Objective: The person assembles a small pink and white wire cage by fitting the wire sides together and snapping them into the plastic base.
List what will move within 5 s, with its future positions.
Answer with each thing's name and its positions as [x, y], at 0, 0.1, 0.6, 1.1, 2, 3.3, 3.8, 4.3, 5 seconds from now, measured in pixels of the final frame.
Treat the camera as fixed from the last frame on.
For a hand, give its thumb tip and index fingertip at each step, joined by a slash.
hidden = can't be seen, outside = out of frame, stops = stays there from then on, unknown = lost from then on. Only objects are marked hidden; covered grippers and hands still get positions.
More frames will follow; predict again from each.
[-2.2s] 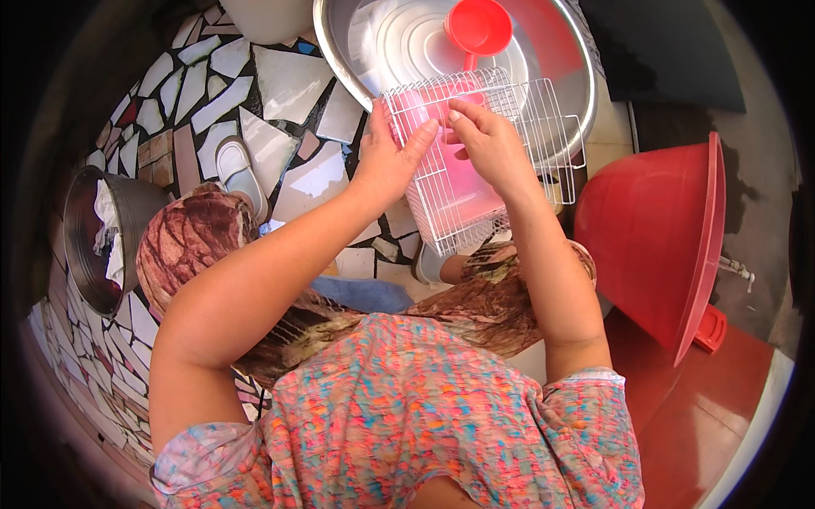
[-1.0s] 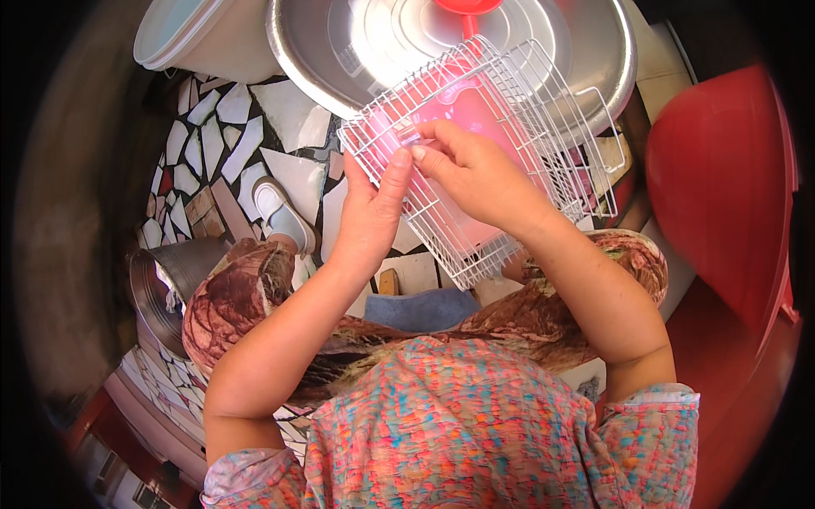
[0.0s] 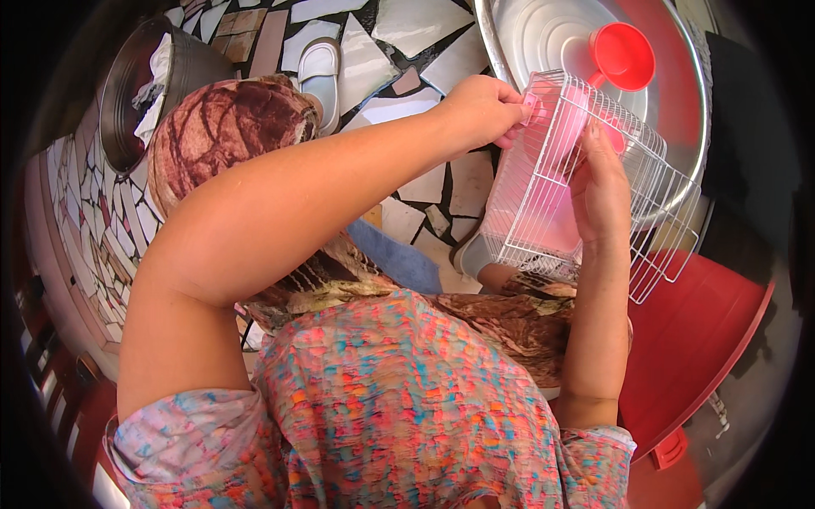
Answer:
pink and clear hamster wheel: [567, 127] [569, 124] [569, 126] [568, 129] [585, 141] [599, 147] [597, 148] [592, 141] [590, 136]
left hand: [537, 110]/[527, 118] [538, 107]/[529, 115] [530, 112]/[528, 103] [527, 109]/[538, 101] [546, 139]/[533, 108] [552, 134]/[546, 106] [554, 133]/[548, 106] [552, 127]/[541, 94] [561, 104]/[550, 110]
right hand: [592, 124]/[568, 112] [598, 123]/[573, 109] [603, 121]/[578, 111] [602, 123]/[579, 116] [614, 135]/[592, 128] [634, 147]/[609, 145] [637, 150]/[609, 144] [629, 140]/[601, 132] [623, 137]/[595, 128]

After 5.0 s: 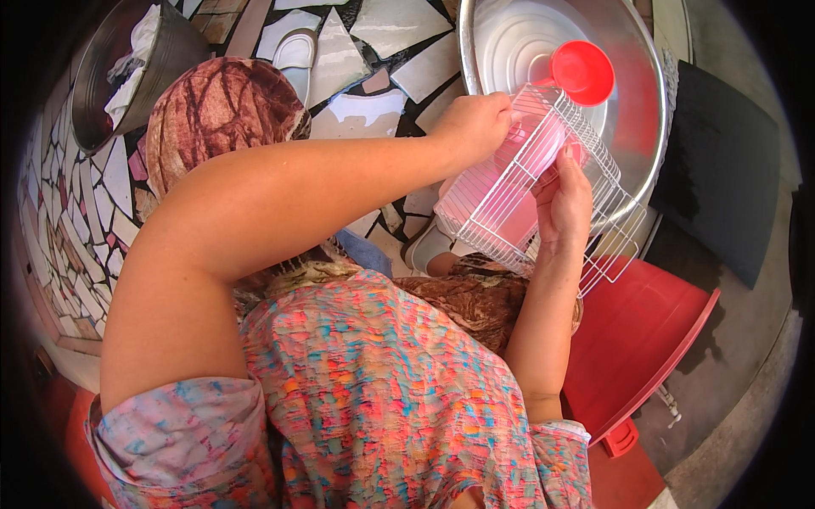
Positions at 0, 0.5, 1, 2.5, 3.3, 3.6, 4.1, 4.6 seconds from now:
white wire cage with pink plastic base: [522, 178] [523, 178] [533, 181] [514, 155] [489, 148] [490, 139] [528, 115] [524, 173]
pink and clear hamster wheel: [537, 144] [530, 140] [522, 139] [510, 132] [504, 115] [503, 97] [528, 89] [517, 139]
left hand: [516, 115]/[505, 119] [510, 112]/[495, 118] [512, 141]/[491, 121] [509, 152]/[474, 97] [495, 114]/[474, 103] [494, 91]/[477, 88] [509, 102]/[507, 79] [514, 172]/[512, 99]
right hand: [566, 146]/[543, 137] [558, 141]/[534, 137] [547, 136]/[527, 147] [545, 207]/[543, 199] [641, 254]/[641, 229] [660, 275]/[657, 249] [597, 238]/[605, 217] [523, 128]/[518, 111]

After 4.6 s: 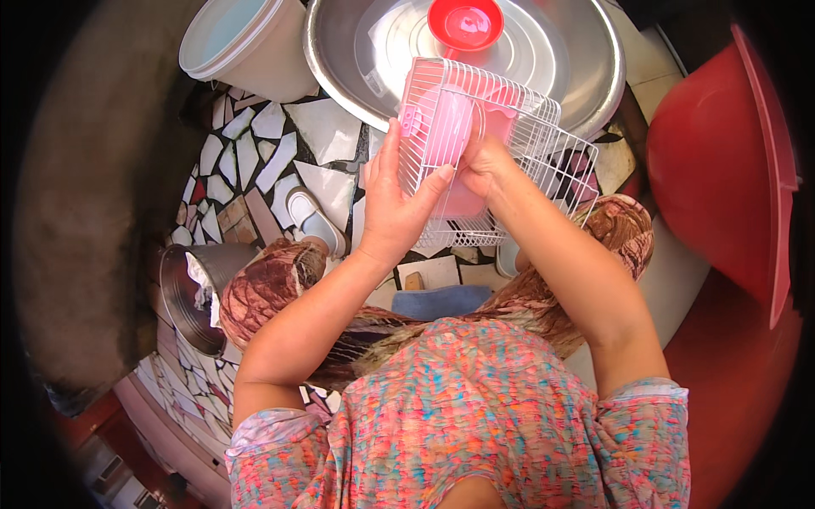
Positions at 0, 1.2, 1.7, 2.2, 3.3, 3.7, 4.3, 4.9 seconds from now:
white wire cage with pink plastic base: [474, 150] [459, 148] [448, 153] [434, 150] [459, 153] [461, 149] [433, 145] [427, 140]
pink and clear hamster wheel: [451, 130] [430, 112] [413, 124] [401, 124] [424, 119] [422, 116] [407, 128] [393, 123]
left hand: [443, 170]/[394, 123] [424, 150]/[389, 124] [414, 155]/[396, 131] [403, 158]/[396, 135] [420, 155]/[399, 130] [416, 150]/[397, 129] [387, 149]/[394, 135] [366, 154]/[374, 139]
right hand: [441, 120]/[429, 111] [427, 112]/[421, 110] [412, 117]/[409, 118] [401, 123]/[404, 126] [419, 118]/[416, 119] [423, 116]/[418, 116] [429, 115]/[419, 115] [377, 208]/[404, 145]

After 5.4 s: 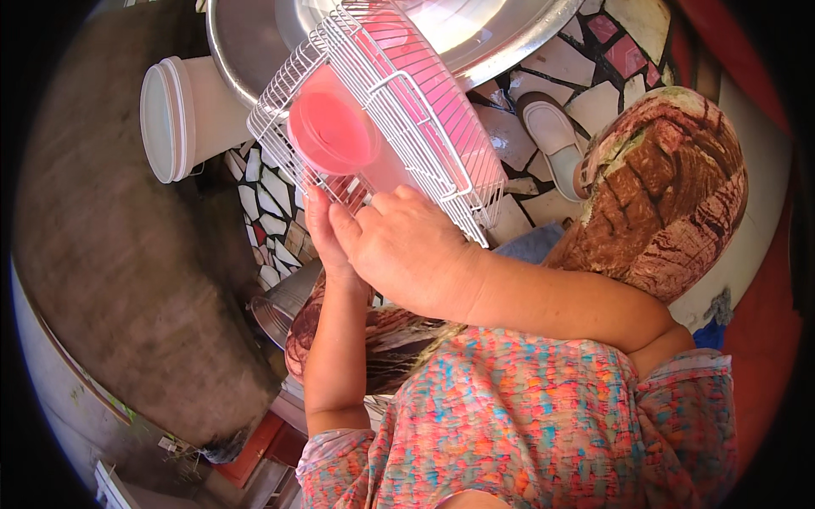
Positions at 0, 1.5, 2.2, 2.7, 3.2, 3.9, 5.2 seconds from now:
white wire cage with pink plastic base: [379, 125] [193, 218] [252, 193] [255, 196] [256, 197] [247, 199] [258, 181]
pink and clear hamster wheel: [331, 130] [150, 235] [189, 197] [192, 199] [193, 200] [185, 203] [199, 193]
left hand: [309, 187]/[335, 160] [181, 251]/[190, 205] [193, 251]/[214, 201] [192, 255]/[216, 199] [194, 261]/[213, 200] [193, 273]/[209, 205] [195, 262]/[213, 195]

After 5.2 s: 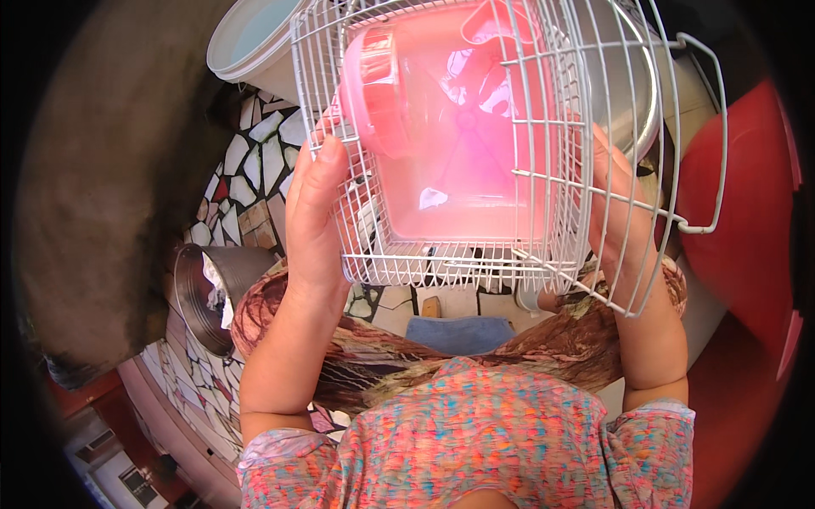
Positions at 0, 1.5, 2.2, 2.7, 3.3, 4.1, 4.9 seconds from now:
white wire cage with pink plastic base: [448, 137] [477, 149] [479, 128] [482, 129] [484, 135] [473, 129] [444, 77]
pink and clear hamster wheel: [377, 92] [405, 89] [392, 66] [376, 71] [378, 79] [355, 72] [360, 46]
left hand: [327, 136]/[356, 105] [329, 145]/[357, 110] [292, 179]/[305, 106] [278, 172]/[299, 113] [284, 167]/[305, 111] [283, 161]/[305, 106] [335, 113]/[330, 80]
right hand: [578, 122]/[544, 109] [581, 106]/[548, 99] [598, 107]/[562, 99] [601, 108]/[565, 100] [613, 127]/[573, 116] [610, 108]/[569, 99] [608, 52]/[571, 42]

